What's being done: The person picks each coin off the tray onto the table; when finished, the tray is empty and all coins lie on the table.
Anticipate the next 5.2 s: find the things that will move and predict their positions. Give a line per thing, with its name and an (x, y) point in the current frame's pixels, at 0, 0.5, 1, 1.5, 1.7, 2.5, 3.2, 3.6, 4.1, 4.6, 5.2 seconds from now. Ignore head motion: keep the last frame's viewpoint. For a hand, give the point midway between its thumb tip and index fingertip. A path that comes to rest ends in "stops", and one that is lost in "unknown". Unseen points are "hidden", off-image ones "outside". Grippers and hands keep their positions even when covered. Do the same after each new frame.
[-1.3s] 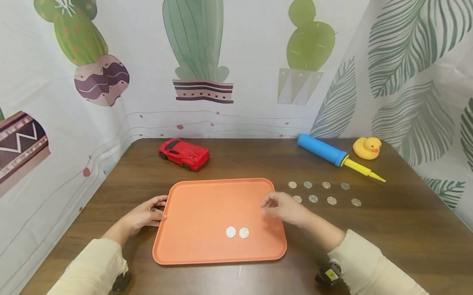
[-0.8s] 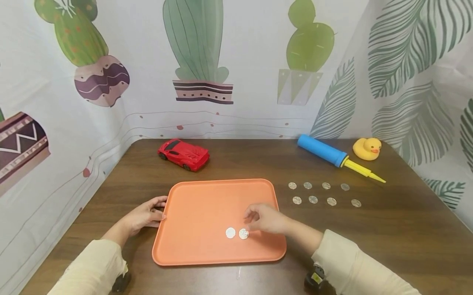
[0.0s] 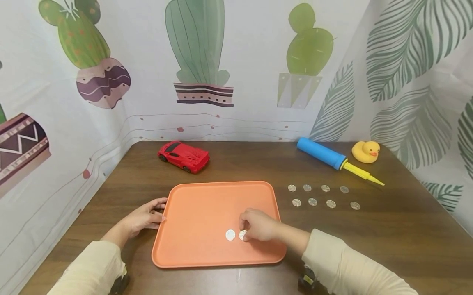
silver coin: (243, 235) (246, 234) (264, 225) (289, 219) (297, 219) (301, 221) stops
right hand: (244, 237) (248, 233) (266, 225) (291, 218) (299, 217) (302, 221) (294, 216) (275, 218) (249, 225) (232, 229) (232, 236)

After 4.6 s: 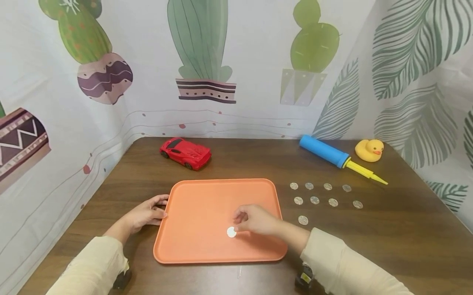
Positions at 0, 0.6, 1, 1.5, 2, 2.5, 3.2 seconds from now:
silver coin: (231, 232) (232, 232) (232, 232) (234, 231) (251, 225) (278, 218) (314, 214)
right hand: (234, 227) (233, 233) (234, 234) (236, 231) (252, 224) (279, 218) (317, 213)

